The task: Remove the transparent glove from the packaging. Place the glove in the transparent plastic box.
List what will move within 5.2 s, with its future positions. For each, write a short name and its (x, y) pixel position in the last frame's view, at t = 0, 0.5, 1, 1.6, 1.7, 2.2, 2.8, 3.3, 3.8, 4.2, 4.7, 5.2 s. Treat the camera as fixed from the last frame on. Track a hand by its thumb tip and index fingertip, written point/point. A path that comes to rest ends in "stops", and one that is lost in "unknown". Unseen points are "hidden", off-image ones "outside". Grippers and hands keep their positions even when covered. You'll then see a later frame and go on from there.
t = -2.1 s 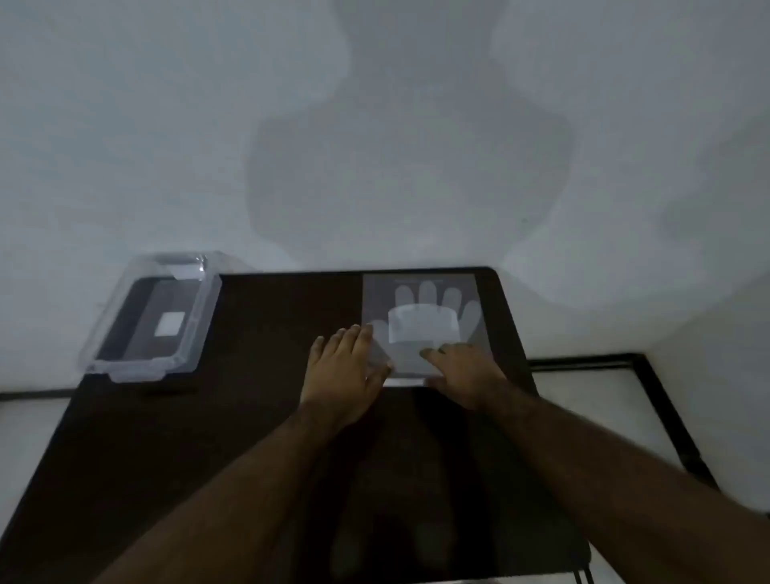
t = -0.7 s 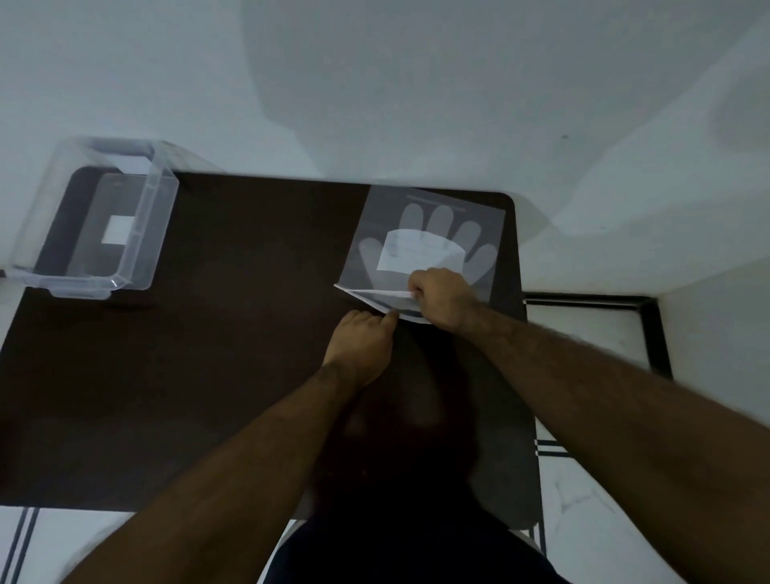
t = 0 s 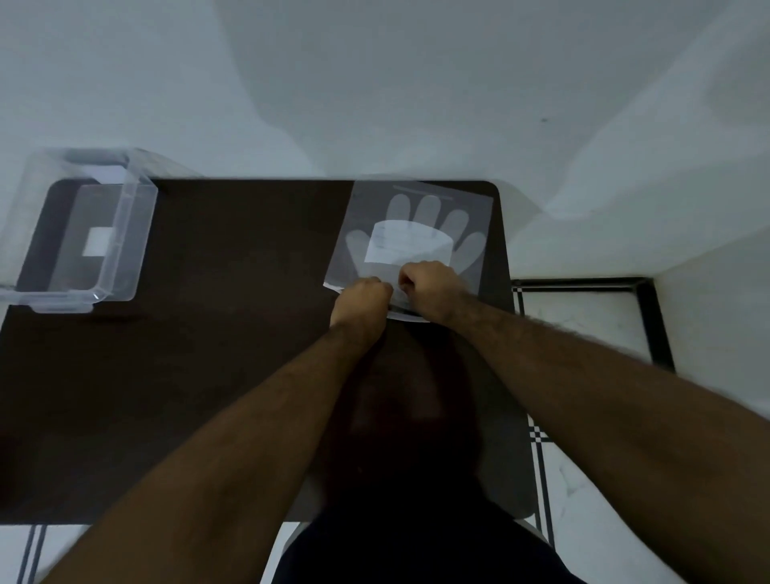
transparent plastic glove: (415, 247) (418, 244) (418, 245) (419, 245) (418, 245) (409, 247) (390, 306) (388, 372) (381, 394) (381, 384) (371, 400) (376, 397)
left hand: (377, 300)/(383, 299) (386, 284)/(383, 284) (386, 287)/(383, 287) (384, 284)/(385, 285) (382, 285)/(384, 285) (381, 292)/(387, 283) (373, 366)/(380, 355) (356, 446)/(366, 432) (344, 477)/(354, 463) (349, 488)/(352, 472) (320, 537)/(334, 494) (297, 523)/(312, 497)
right hand: (403, 282)/(405, 289) (412, 277)/(412, 282) (411, 275)/(407, 278) (411, 276)/(409, 277) (411, 275)/(408, 279) (402, 264)/(404, 247) (398, 270)/(400, 245) (404, 287)/(400, 259) (382, 377)/(387, 369) (376, 433)/(383, 424) (354, 484)/(359, 467) (336, 507)/(343, 484)

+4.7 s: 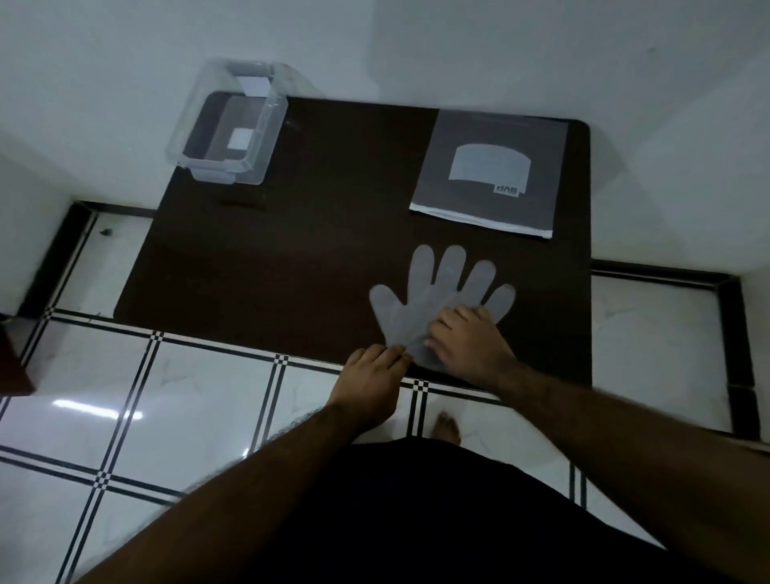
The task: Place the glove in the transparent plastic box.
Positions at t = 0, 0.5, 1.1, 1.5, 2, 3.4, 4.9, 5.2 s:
transparent plastic glove: (439, 307) (434, 305) (436, 307) (443, 302) (446, 308) (452, 297) (401, 163) (297, 110)
left hand: (392, 380)/(407, 353) (375, 366)/(388, 351) (354, 347)/(361, 340) (393, 339)/(397, 340) (397, 345)/(403, 345) (421, 351)/(428, 323) (357, 124)/(349, 123) (239, 63)/(236, 62)
right hand: (428, 340)/(431, 334) (410, 359)/(415, 348) (385, 336)/(390, 333) (403, 336)/(404, 343) (413, 336)/(409, 341) (471, 287)/(470, 293) (344, 110)/(375, 101) (290, 93)/(292, 72)

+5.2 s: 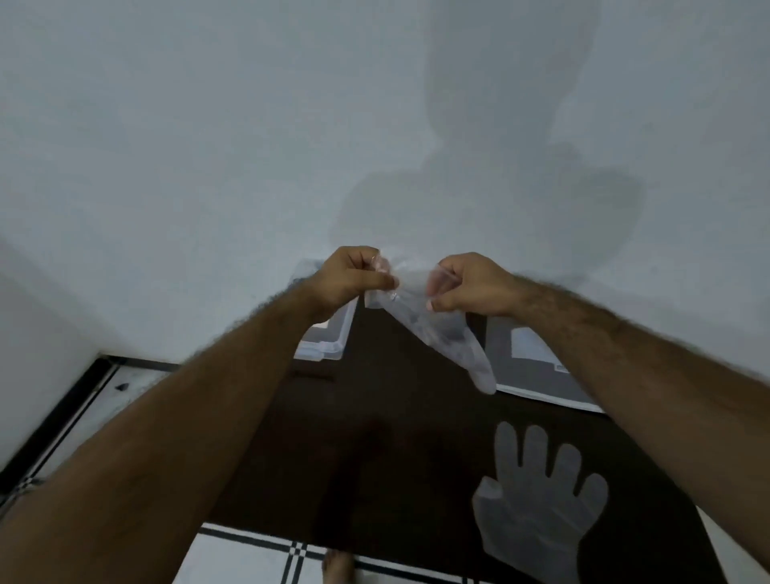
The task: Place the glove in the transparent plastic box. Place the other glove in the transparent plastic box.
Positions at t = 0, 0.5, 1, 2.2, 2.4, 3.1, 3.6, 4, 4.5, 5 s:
transparent plastic glove: (433, 320) (336, 282) (299, 236) (320, 308) (318, 308) stops
transparent plastic glove: (537, 506) (537, 506) (537, 506) (537, 506) (537, 506) (537, 506) (537, 506) (537, 506) (529, 490) (529, 508)
left hand: (392, 288)/(382, 284) (298, 253)/(298, 247) (274, 223)/(277, 220) (287, 327)/(298, 318) (287, 336)/(301, 323) (285, 327)/(302, 323) (289, 315)/(301, 316) (317, 365)/(331, 355) (466, 504)/(471, 503) outside/(512, 559)
right hand: (431, 309)/(432, 295) (337, 261)/(341, 254) (323, 231)/(324, 229) (334, 339)/(335, 331) (331, 336)/(333, 332) (331, 342)/(334, 332) (322, 327)/(329, 329) (369, 392)/(366, 388) (514, 572)/(517, 530) outside

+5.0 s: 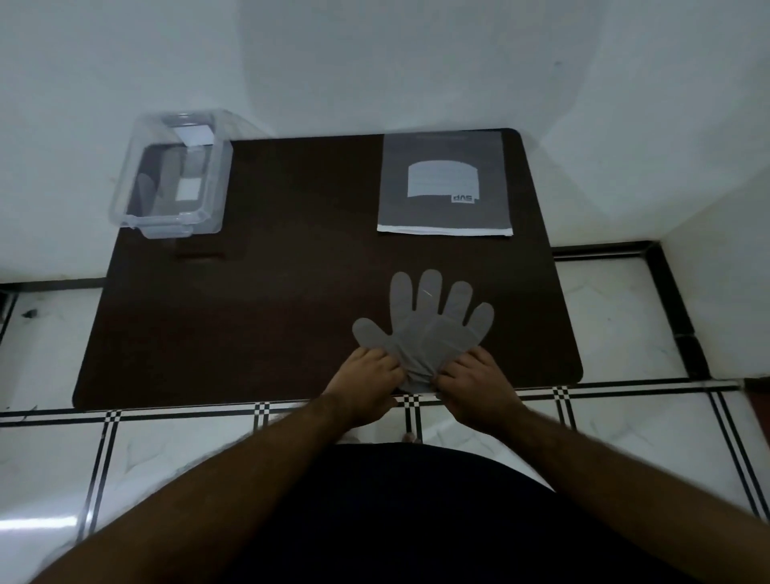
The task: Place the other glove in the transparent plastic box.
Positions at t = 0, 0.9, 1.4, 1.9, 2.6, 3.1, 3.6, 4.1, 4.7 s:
transparent plastic glove: (425, 334) (232, 272) (69, 163) (30, 68) (54, 76) (112, 136) (119, 150) stops
left hand: (401, 394)/(403, 375) (212, 232)/(218, 235) (90, 176)/(95, 167) (31, 49)/(52, 53) (92, 152)/(109, 150) (136, 193)/(144, 196) (152, 211)/(150, 208) (162, 214)/(154, 214) (159, 201)/(151, 199)
right hand: (440, 398)/(440, 391) (263, 231)/(263, 221) (152, 146)/(146, 142) (118, 51)/(117, 49) (172, 141)/(176, 143) (204, 180)/(211, 185) (212, 212)/(210, 203) (209, 212)/(213, 206) (203, 204)/(204, 199)

